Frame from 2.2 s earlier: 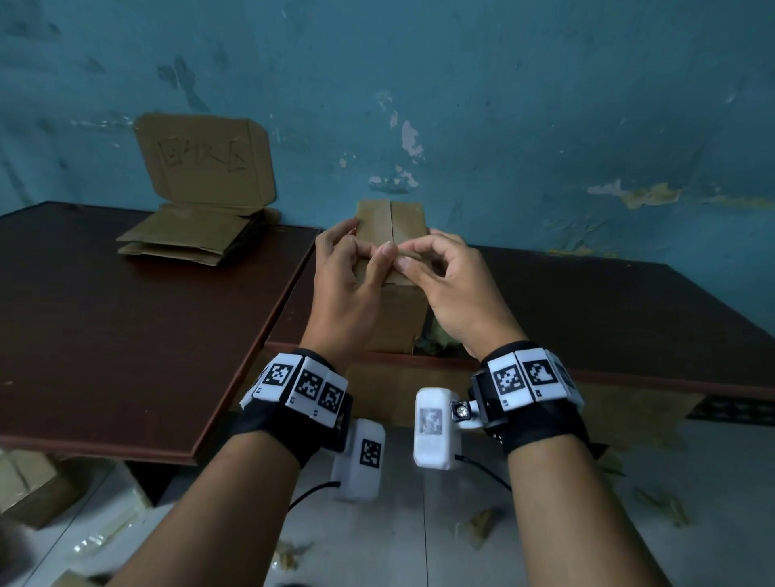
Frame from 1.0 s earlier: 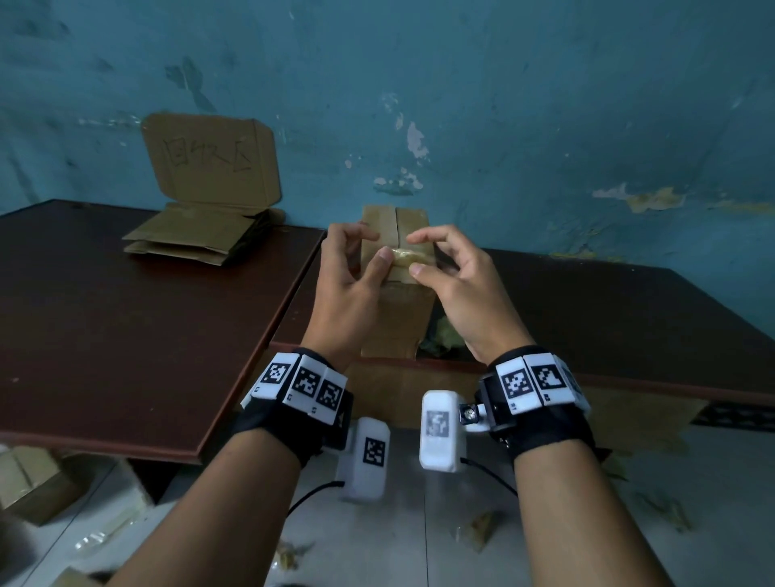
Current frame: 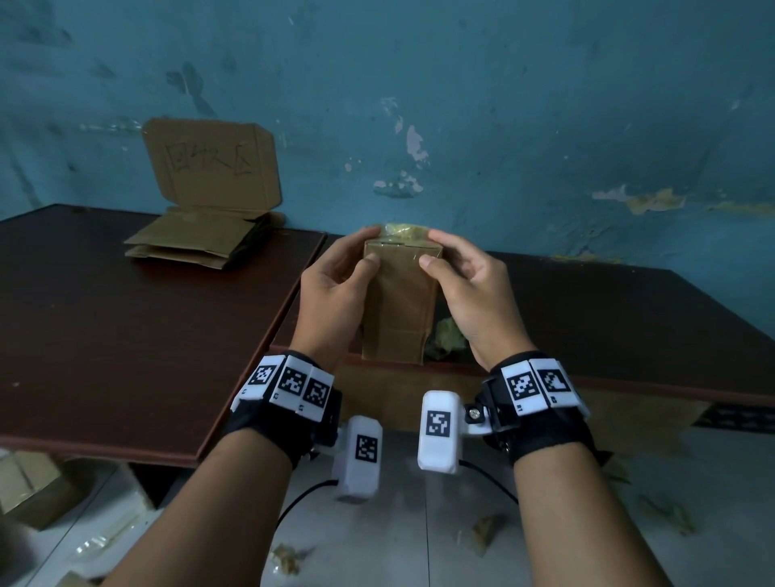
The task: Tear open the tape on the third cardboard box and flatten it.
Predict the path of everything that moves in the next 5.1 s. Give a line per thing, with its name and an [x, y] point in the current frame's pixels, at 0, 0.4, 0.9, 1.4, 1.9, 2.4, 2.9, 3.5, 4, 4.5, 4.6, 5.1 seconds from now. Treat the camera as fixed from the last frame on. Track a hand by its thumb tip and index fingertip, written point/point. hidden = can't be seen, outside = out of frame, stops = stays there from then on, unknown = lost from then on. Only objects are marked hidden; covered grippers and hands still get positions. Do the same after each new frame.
crumpled strip of clear yellowish tape: [404, 231] [401, 229] [393, 253] [391, 239] [394, 234] [409, 232] [402, 230] [402, 232] [394, 235] [399, 238] stops
left hand: [371, 261]/[378, 234] [367, 250]/[371, 227] [361, 246]/[369, 255] [365, 250]/[366, 240] [360, 246]/[362, 235] [396, 269]/[382, 235] [393, 258]/[373, 234] [396, 260]/[374, 236] [394, 264]/[371, 238] [398, 268]/[375, 241] stops
right hand: [425, 258]/[428, 231] [430, 267]/[427, 230] [418, 251]/[413, 248] [409, 276]/[411, 266] [413, 260]/[417, 259] [435, 241]/[444, 244] [427, 248]/[438, 245] [416, 246]/[429, 250] [409, 250]/[418, 250] [422, 248]/[430, 253] [420, 249]/[428, 253] [428, 242]/[435, 247]

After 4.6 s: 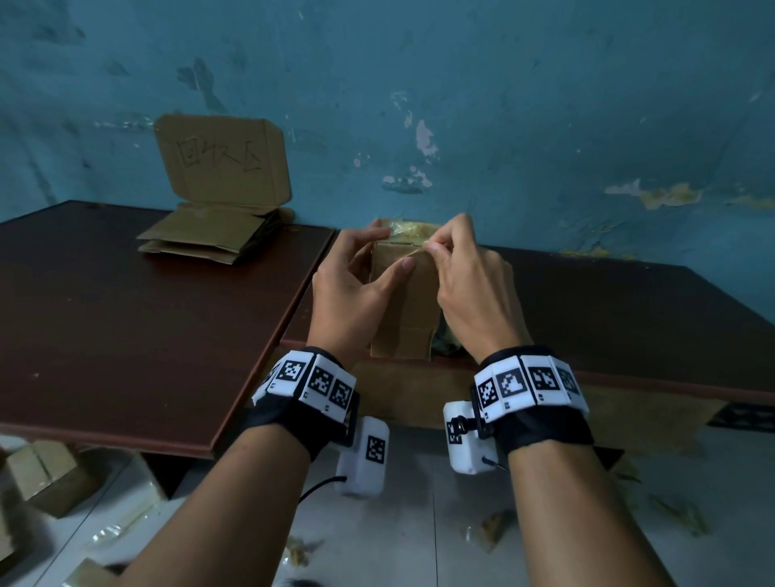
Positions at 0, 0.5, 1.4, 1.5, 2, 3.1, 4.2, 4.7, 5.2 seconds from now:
crumpled strip of clear yellowish tape: [409, 231] [412, 233] [408, 244] [409, 245] [412, 248] [401, 247] [409, 250] [421, 255] [420, 257]
left hand: [408, 263]/[386, 236] [406, 261]/[385, 240] [390, 256]/[385, 262] [389, 257]/[384, 261] [399, 264]/[391, 261] [375, 256]/[375, 260] [388, 258]/[385, 264] [399, 264]/[397, 268] [398, 265]/[399, 268]
right hand: [431, 244]/[439, 248] [439, 236]/[446, 241] [421, 262]/[436, 248] [417, 264]/[435, 247] [444, 280]/[434, 261] [416, 285]/[435, 260] [443, 234]/[454, 242] [435, 228]/[460, 254] [437, 243]/[435, 261]

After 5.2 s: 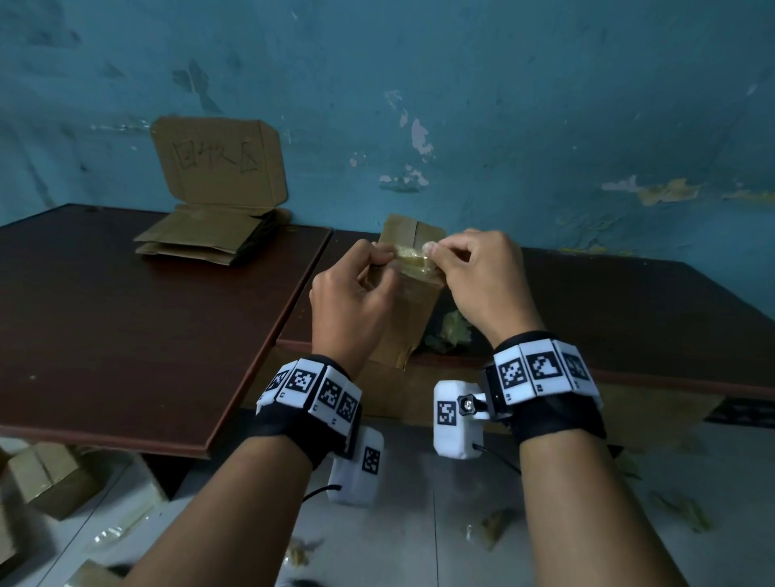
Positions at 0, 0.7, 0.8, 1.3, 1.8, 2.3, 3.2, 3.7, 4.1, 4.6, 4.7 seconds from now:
left hand: [392, 264]/[393, 266] [395, 262]/[390, 269] [392, 260]/[388, 269] [388, 255]/[384, 267] [399, 265]/[391, 259] [383, 276]/[389, 245] [373, 279]/[379, 251] [372, 271]/[373, 260] [379, 260]/[379, 259] [377, 253]/[379, 254] [378, 253]/[381, 252]
right hand: [430, 241]/[429, 259] [413, 255]/[427, 262] [411, 252]/[428, 265] [414, 253]/[419, 263] [416, 251]/[424, 258] [421, 247]/[425, 254] [428, 248]/[429, 255] [430, 248]/[432, 254] [439, 246]/[439, 248] stops

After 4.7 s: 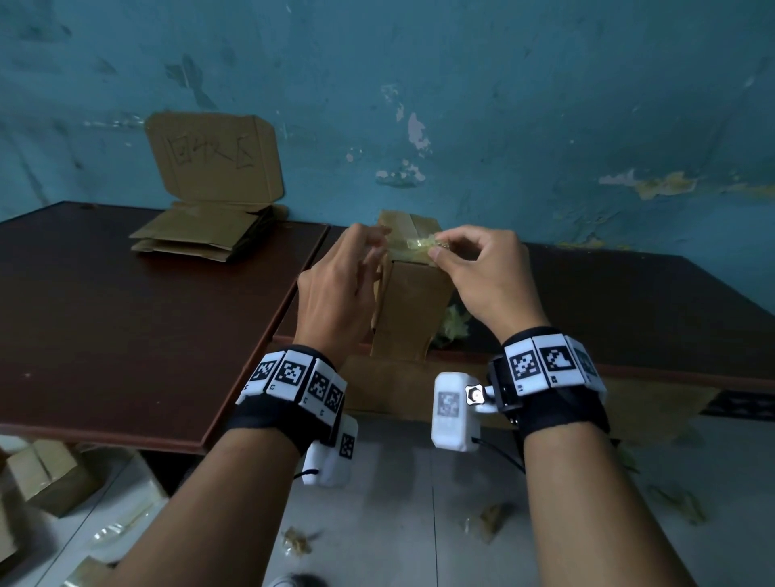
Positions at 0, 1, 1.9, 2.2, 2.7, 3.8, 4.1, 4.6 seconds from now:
small brown cardboard box: [408, 286] [387, 292] [391, 285] [391, 285] [393, 287] [398, 282] [394, 281] [389, 283]
crumpled strip of clear yellowish tape: [419, 247] [397, 253] [399, 249] [394, 246] [387, 247] [405, 257] stops
left hand: [374, 247]/[377, 247] [386, 231]/[360, 257] [413, 264]/[388, 260] [395, 257]/[383, 263] [375, 254]/[375, 258] [375, 253]/[380, 237] [366, 251]/[373, 237] [363, 254]/[375, 236]
right hand: [435, 244]/[436, 239] [400, 252]/[404, 247] [404, 239]/[410, 256] [405, 249]/[400, 254] [392, 257]/[389, 235] [408, 272]/[420, 261] [397, 263]/[421, 264] [392, 262]/[401, 233]

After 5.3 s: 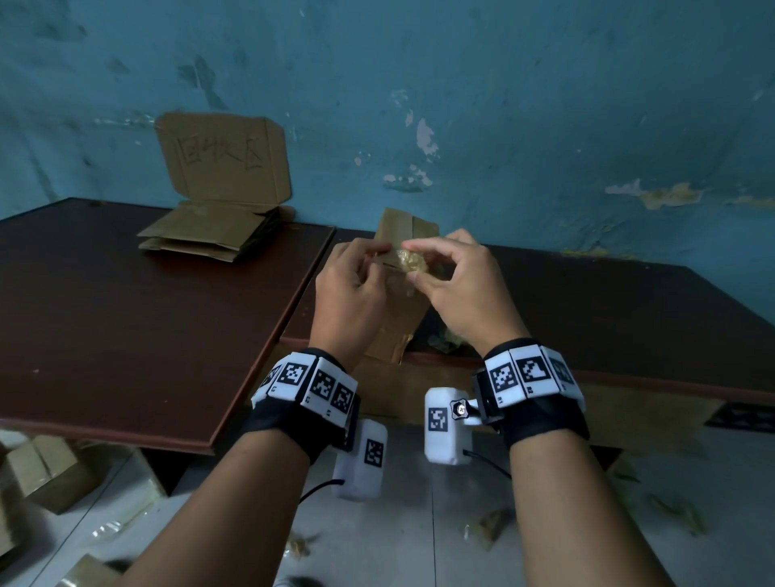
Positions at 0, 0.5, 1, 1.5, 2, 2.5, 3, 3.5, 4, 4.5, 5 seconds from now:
small brown cardboard box: [398, 287] [401, 287] [406, 287] [409, 285] [401, 279] [397, 276] [396, 275] [388, 279] [382, 278] [388, 280] [396, 280]
crumpled strip of clear yellowish tape: [411, 259] [406, 264] [414, 266] [422, 268] [395, 279] [386, 283] [395, 275] [406, 264] [436, 258] [449, 319] [456, 322]
left hand: [372, 258]/[389, 244] [368, 258]/[387, 244] [379, 260]/[401, 247] [426, 278]/[420, 257] [398, 275]/[376, 255] [387, 285]/[370, 249] [387, 280]/[374, 251] [370, 242]/[360, 256] [339, 242]/[342, 259] [356, 239]/[356, 258] [365, 244]/[360, 258]
right hand: [408, 274]/[406, 242] [400, 273]/[416, 263] [410, 255]/[429, 279] [440, 234]/[434, 279] [402, 273]/[439, 244] [378, 290]/[431, 239] [389, 292]/[384, 270] [403, 265]/[414, 269] [441, 262]/[456, 250] [454, 308]/[458, 316] [470, 300]/[474, 310]

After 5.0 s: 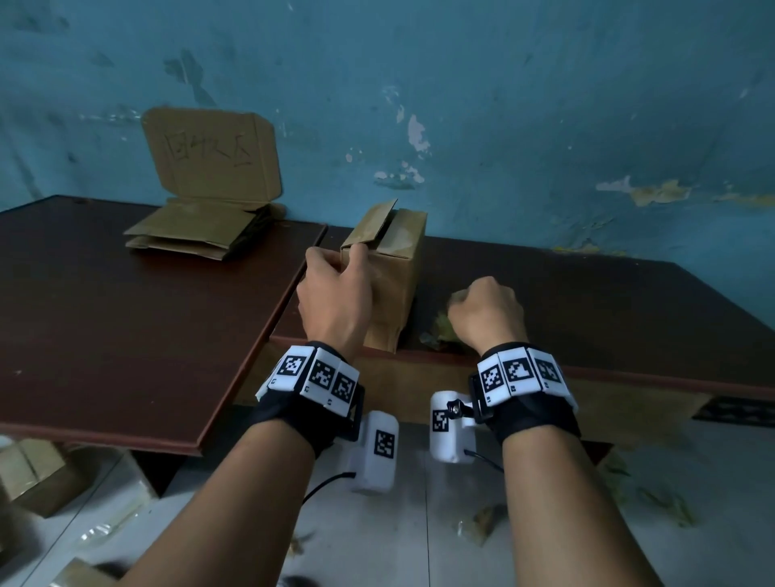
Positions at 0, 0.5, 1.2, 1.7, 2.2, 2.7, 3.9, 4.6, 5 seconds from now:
small brown cardboard box: [386, 277] [391, 277] [424, 232] [419, 243] [411, 257] [419, 246] [422, 249] [426, 247] [423, 233]
left hand: [354, 241]/[350, 255] [359, 242]/[355, 255] [408, 255]/[394, 224] [422, 254]/[379, 250] [380, 247]/[385, 278] [353, 231]/[356, 279] [394, 273]/[392, 239] [358, 287]/[380, 237] [374, 248]/[385, 233]
right hand: [461, 297]/[465, 307] [475, 286]/[471, 292] [436, 230]/[458, 233] [410, 256]/[457, 239] [433, 249]/[434, 240] [477, 242]/[476, 267] [436, 244]/[471, 207] [484, 199]/[486, 233] [469, 191]/[474, 181]

